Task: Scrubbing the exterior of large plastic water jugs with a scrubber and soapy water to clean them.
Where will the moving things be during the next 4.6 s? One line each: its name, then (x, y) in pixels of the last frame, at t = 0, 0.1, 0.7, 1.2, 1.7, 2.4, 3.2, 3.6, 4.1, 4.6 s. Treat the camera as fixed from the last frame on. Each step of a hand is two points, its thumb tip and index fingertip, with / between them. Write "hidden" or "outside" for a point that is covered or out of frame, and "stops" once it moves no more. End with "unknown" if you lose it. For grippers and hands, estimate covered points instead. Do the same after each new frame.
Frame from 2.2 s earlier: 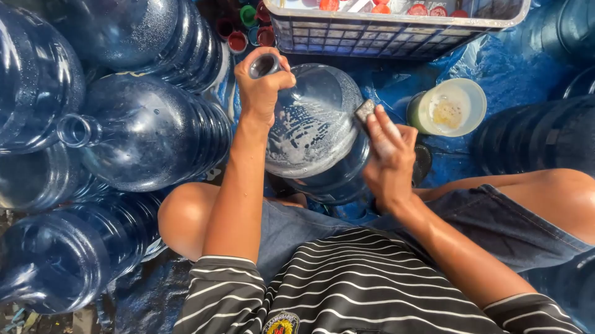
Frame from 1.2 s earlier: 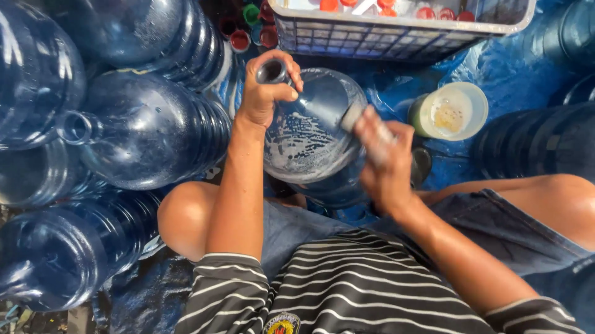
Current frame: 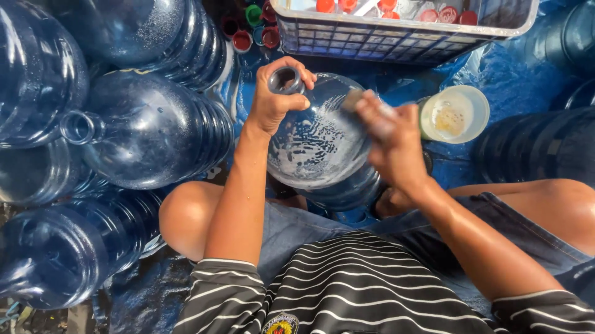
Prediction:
soapy blue plastic water jug: (322, 137) (325, 136) (317, 130) (314, 128) (316, 130) (316, 132) (312, 130) (316, 132) (314, 130) (320, 135)
small gray scrubbing pad: (353, 102) (362, 102) (361, 132) (356, 130) (343, 154) (363, 117) (341, 154) (363, 132) (348, 142) (357, 94)
left hand: (304, 102)/(305, 81) (308, 98)/(306, 71) (292, 77)/(276, 58) (284, 72)/(272, 56) (286, 77)/(278, 58) (290, 77)/(282, 58) (279, 74)/(267, 54) (290, 81)/(282, 62) (290, 87)/(284, 63) (302, 92)/(297, 70)
right hand: (376, 135)/(358, 101) (380, 137)/(366, 104) (374, 161)/(364, 135) (363, 142)/(370, 147) (355, 174)/(347, 158) (381, 154)/(366, 120) (349, 176)/(344, 160) (371, 159)/(367, 137) (366, 176)/(352, 148) (381, 128)/(360, 95)

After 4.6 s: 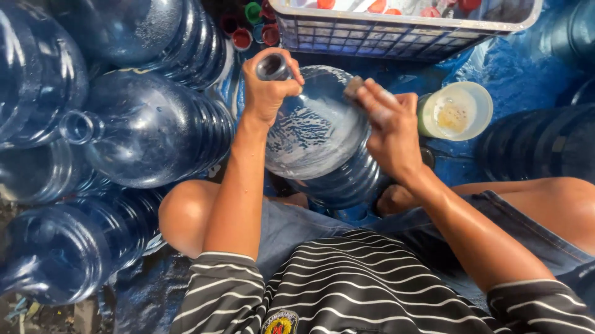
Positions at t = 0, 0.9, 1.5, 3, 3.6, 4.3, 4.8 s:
soapy blue plastic water jug: (318, 131) (316, 130) (310, 123) (307, 123) (311, 127) (314, 127) (318, 130)
small gray scrubbing pad: (354, 89) (346, 80) (335, 151) (352, 134) (336, 131) (351, 124) (342, 90)
left hand: (299, 88)/(293, 66) (299, 86)/(291, 62) (277, 68)/(261, 53) (280, 72)/(269, 53) (293, 84)/(280, 56) (296, 83)/(286, 58) (303, 86)/(294, 63)
right hand: (379, 123)/(357, 90) (373, 116)/(353, 80) (351, 170)/(337, 155) (355, 153)/(352, 138) (372, 169)/(340, 135) (371, 162)/(355, 125) (367, 128)/(343, 90)

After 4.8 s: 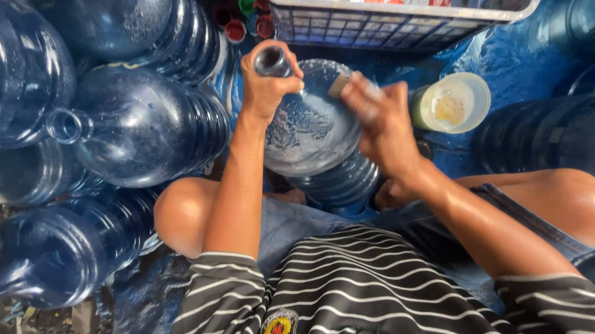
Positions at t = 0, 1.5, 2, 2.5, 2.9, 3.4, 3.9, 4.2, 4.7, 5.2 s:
small gray scrubbing pad: (340, 87) (372, 105) (332, 134) (328, 147) (370, 117) (345, 136) (337, 108) (339, 96) (349, 101) (365, 110)
left hand: (301, 83)/(292, 59) (286, 70)/(271, 48) (280, 67)/(264, 45) (291, 78)/(282, 48) (293, 85)/(288, 58) (291, 79)/(284, 52) (298, 107)/(298, 79) (302, 109)/(304, 84) (296, 74)/(278, 35) (285, 70)/(271, 50)
right hand: (365, 126)/(342, 87) (372, 135)/(375, 105) (343, 161)/(335, 142) (350, 172)/(335, 151) (374, 141)/(373, 121) (352, 158)/(348, 141) (364, 145)/(343, 111) (364, 132)/(341, 103) (364, 135)/(352, 105) (367, 139)/(366, 115)

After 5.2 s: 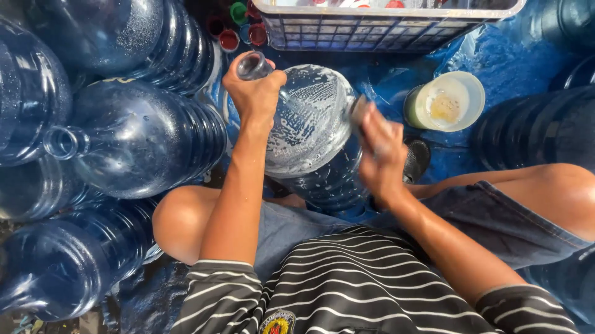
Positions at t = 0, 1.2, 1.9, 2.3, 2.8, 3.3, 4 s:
soapy blue plastic water jug: (307, 130) (306, 130) (312, 136) (319, 137) (326, 139) (312, 129) (310, 130)
small gray scrubbing pad: (359, 110) (322, 136) (359, 103) (329, 91) (343, 73) (338, 150) (361, 97)
left hand: (278, 75)/(264, 56) (275, 79)/(267, 58) (293, 105)/(289, 78) (304, 108)/(301, 87) (316, 115)/(314, 96) (295, 76)/(265, 50) (275, 77)/(266, 61)
right hand: (363, 139)/(360, 115) (334, 163)/(325, 147) (375, 133)/(363, 102) (352, 125)/(332, 95) (361, 83)/(345, 62) (343, 172)/(339, 158) (361, 121)/(366, 90)

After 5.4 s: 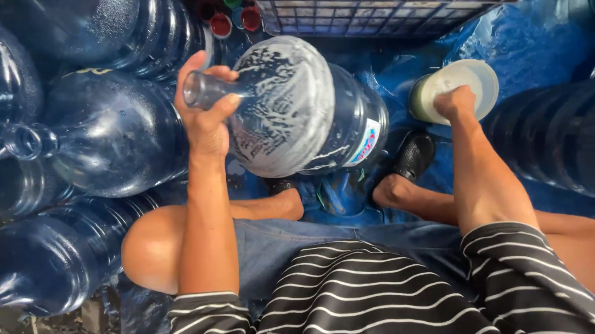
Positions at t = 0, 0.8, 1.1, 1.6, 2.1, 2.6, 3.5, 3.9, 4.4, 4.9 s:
soapy blue plastic water jug: (297, 111) (284, 132) (283, 139) (291, 129) (294, 136) (288, 138) (284, 129) (285, 132) stops
small gray scrubbing pad: hidden (316, 105) (320, 110) (351, 126) (314, 77) (330, 106) (323, 121) (329, 106) (320, 145) (334, 163)
left hand: (242, 96)/(205, 59) (222, 104)/(181, 100) (220, 108)/(196, 114) (236, 120)/(211, 109) (247, 111)/(219, 107) (240, 112)/(213, 101) (225, 100)/(198, 87) (233, 104)/(207, 87) (228, 102)/(202, 84) (222, 81)/(191, 79)
right hand: (443, 104)/(453, 103) (323, 128)/(321, 97) (323, 131)/(323, 102) (340, 146)/(354, 117) (323, 95)/(320, 82) (331, 129)/(332, 102) (333, 147)/(323, 122) (338, 131)/(330, 100) (332, 170)/(319, 145) (320, 179)/(340, 156)

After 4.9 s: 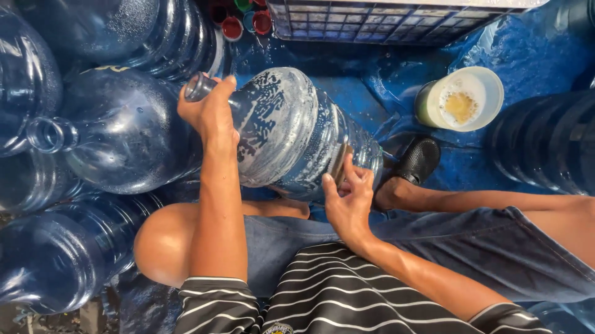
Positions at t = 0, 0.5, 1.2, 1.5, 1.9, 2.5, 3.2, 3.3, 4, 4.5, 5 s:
soapy blue plastic water jug: (293, 132) (297, 132) (294, 131) (303, 139) (294, 141) (291, 142) (291, 140) (292, 139) (300, 137) (300, 137) (302, 149)
small gray scrubbing pad: (341, 162) (347, 99) (339, 136) (329, 81) (333, 144) (331, 103) (325, 162) (329, 145) (339, 99) (332, 93) (331, 101)
left hand: (232, 77)/(201, 74) (245, 96)/(220, 77) (246, 99)/(224, 82) (260, 107)/(241, 90) (246, 112)/(227, 95) (233, 91)/(199, 82) (240, 95)/(209, 82) (242, 94)/(210, 80) (243, 92)/(212, 76) (243, 90)/(211, 75) (255, 104)/(232, 85)
right hand: (326, 178)/(347, 155) (349, 108)/(356, 102) (338, 160)/(342, 134) (332, 86)/(330, 82) (327, 157)/(335, 136) (340, 123)/(333, 96) (343, 180)/(326, 160) (344, 160)/(329, 141) (348, 114)/(339, 88) (342, 104)/(328, 82) (337, 117)/(324, 96)

